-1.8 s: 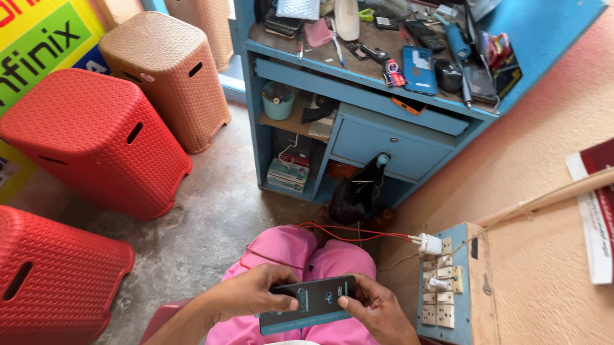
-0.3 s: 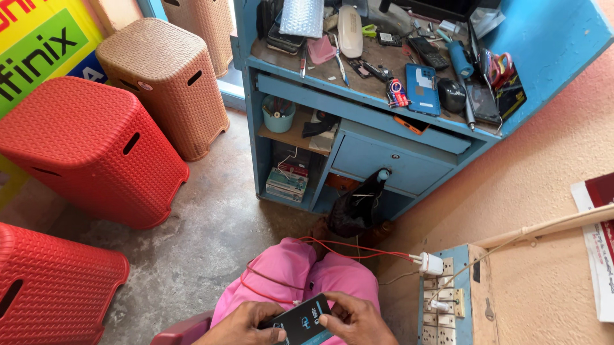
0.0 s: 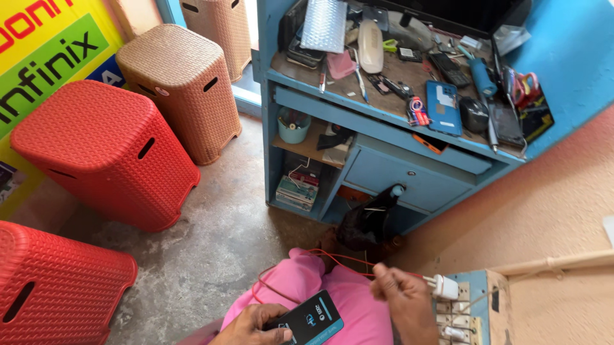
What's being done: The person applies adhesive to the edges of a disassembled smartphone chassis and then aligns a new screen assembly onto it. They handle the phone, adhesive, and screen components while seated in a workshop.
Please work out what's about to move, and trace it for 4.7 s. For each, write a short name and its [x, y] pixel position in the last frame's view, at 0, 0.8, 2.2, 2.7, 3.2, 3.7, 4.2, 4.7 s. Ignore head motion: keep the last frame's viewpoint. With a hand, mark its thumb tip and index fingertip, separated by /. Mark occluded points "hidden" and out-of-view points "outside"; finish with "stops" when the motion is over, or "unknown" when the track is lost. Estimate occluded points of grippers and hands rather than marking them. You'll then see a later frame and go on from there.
opened smartphone: [305, 323] [319, 300] [310, 305] [307, 310] [303, 316] [299, 324] outside outside
bubble wrap pouch: [324, 24] [324, 24] outside outside [323, 16] [323, 16] [323, 16] hidden
left hand: [287, 335]/[294, 328] [278, 318]/[283, 312] [282, 324]/[289, 316] unknown
right hand: [376, 269]/[370, 279] [354, 43]/[355, 36] [406, 9]/outside [335, 36]/[339, 16] [302, 253]/[296, 238] [309, 329]/[311, 313] outside/[313, 323] [347, 342]/[329, 321]

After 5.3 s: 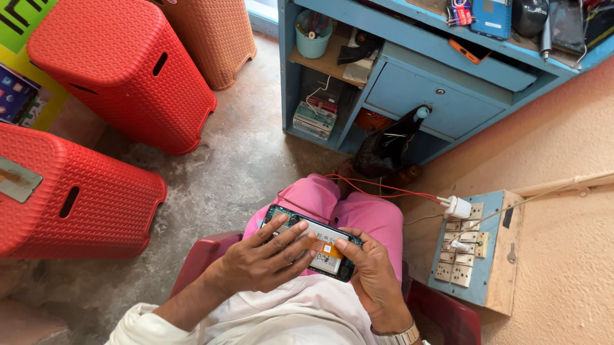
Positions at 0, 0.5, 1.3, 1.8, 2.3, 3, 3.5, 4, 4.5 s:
opened smartphone: [312, 242] [322, 244] [314, 246] [314, 249] [316, 248] [325, 250] stops
left hand: [301, 262]/[311, 250] [300, 238]/[305, 230] [290, 246]/[295, 238] [289, 252]/[294, 243] [292, 249]/[297, 241] [306, 260]/[303, 245] [303, 254]/[299, 247] stops
right hand: [341, 240]/[339, 231] [349, 243]/[349, 232] [356, 245]/[353, 233] [356, 250]/[356, 242] [355, 252]/[352, 234] [344, 255]/[352, 236] [344, 257]/[352, 237] stops

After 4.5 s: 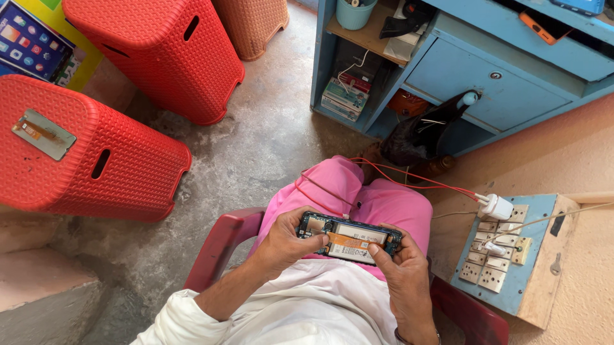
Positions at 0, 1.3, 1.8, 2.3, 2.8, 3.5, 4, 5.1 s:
left hand: [327, 239]/[326, 230] [326, 237]/[326, 229] [323, 232]/[324, 227] [325, 235]/[328, 226] [325, 235]/[334, 211] [329, 227]/[335, 211] [330, 223]/[338, 210] [342, 234]/[350, 226]
right hand: [372, 247]/[380, 227] [370, 249]/[376, 231] [367, 252]/[371, 236] [368, 252]/[371, 238] [356, 256]/[354, 251] [350, 249]/[349, 246] [351, 248]/[349, 245] [372, 236]/[362, 241]

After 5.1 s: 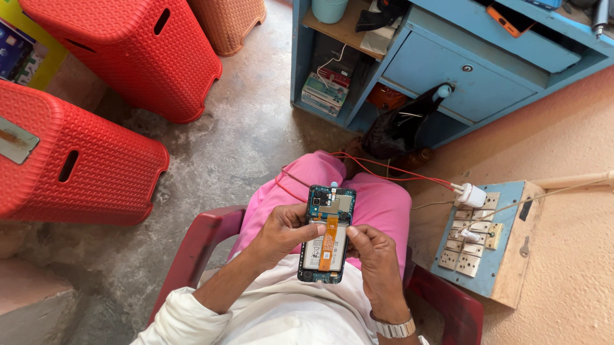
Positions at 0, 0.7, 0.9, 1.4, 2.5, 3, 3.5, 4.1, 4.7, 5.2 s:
opened smartphone: [326, 234] [325, 215] [324, 212] [320, 195] hidden hidden [294, 185] [299, 184] [309, 167] [313, 167]
small black phone speaker module: hidden hidden hidden outside outside outside outside [440, 2] [408, 96] [352, 210]
left hand: [322, 230]/[331, 221] [320, 208]/[329, 199] [319, 203]/[328, 194] [321, 185]/[327, 183] unknown
right hand: [353, 230]/[343, 235] [342, 243]/[333, 234] [336, 240]/[329, 232] [350, 208]/[342, 200] outside outside outside outside [421, 107]/[418, 111] [365, 218]/[361, 201]

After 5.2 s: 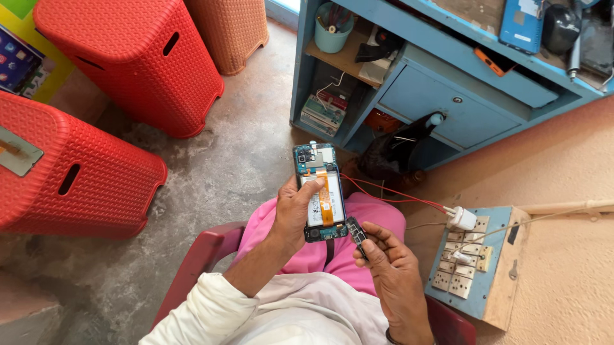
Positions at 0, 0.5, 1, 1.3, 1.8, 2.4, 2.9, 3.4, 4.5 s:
opened smartphone: [319, 192] [312, 190] [313, 195] [314, 197] [316, 197] [315, 199] [317, 203] [317, 212] [314, 245]
small black phone speaker module: [357, 236] [374, 235] [354, 234] [331, 237] [332, 236] [329, 240] [333, 244] [346, 246] [352, 229]
left hand: [321, 180]/[324, 174] [313, 179]/[313, 172] [313, 185]/[312, 176] [313, 185]/[312, 178] [313, 186]/[314, 179] [314, 187]/[315, 180] [314, 196]/[314, 186] [311, 211]/[311, 201] [347, 218]/[339, 226]
right hand: [369, 245]/[365, 227] [376, 241]/[383, 227] [349, 243]/[353, 231] [326, 246]/[329, 231] [326, 249]/[331, 235] [327, 253]/[334, 236] [346, 242]/[341, 232] [354, 241]/[350, 235] [355, 241]/[352, 244]

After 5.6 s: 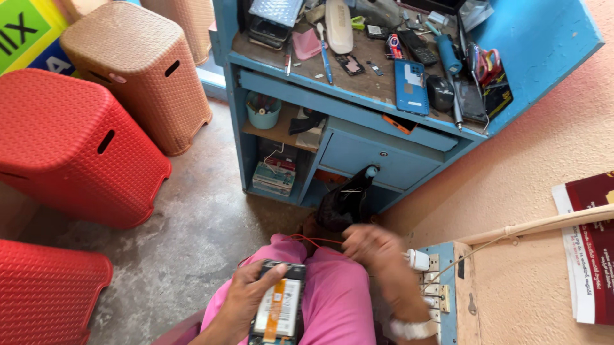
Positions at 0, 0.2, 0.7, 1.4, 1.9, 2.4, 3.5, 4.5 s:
opened smartphone: [278, 306] [261, 299] [264, 295] [262, 289] [259, 296] [264, 290] [285, 344] [281, 340]
small black phone speaker module: [284, 270] [265, 267] [266, 274] [263, 269] [260, 282] [262, 270] [291, 295] [287, 295]
silver pen screwdriver: [456, 105] [456, 105] [465, 98] [460, 51] [436, 29] [450, 32] [354, 313] [358, 328]
left hand: [282, 270]/[287, 275] [262, 266]/[269, 266] [262, 271]/[270, 272] [258, 267]/[267, 268] [253, 282]/[261, 281] [255, 271]/[263, 268] [291, 294]/[299, 287] [291, 299]/[286, 264]
right hand: [358, 236]/[351, 231] [447, 148]/[450, 149] [473, 118]/[476, 119] [417, 61]/[419, 63] [396, 45]/[402, 45] [410, 41]/[415, 41] [329, 289]/[330, 280] [324, 300]/[329, 288]

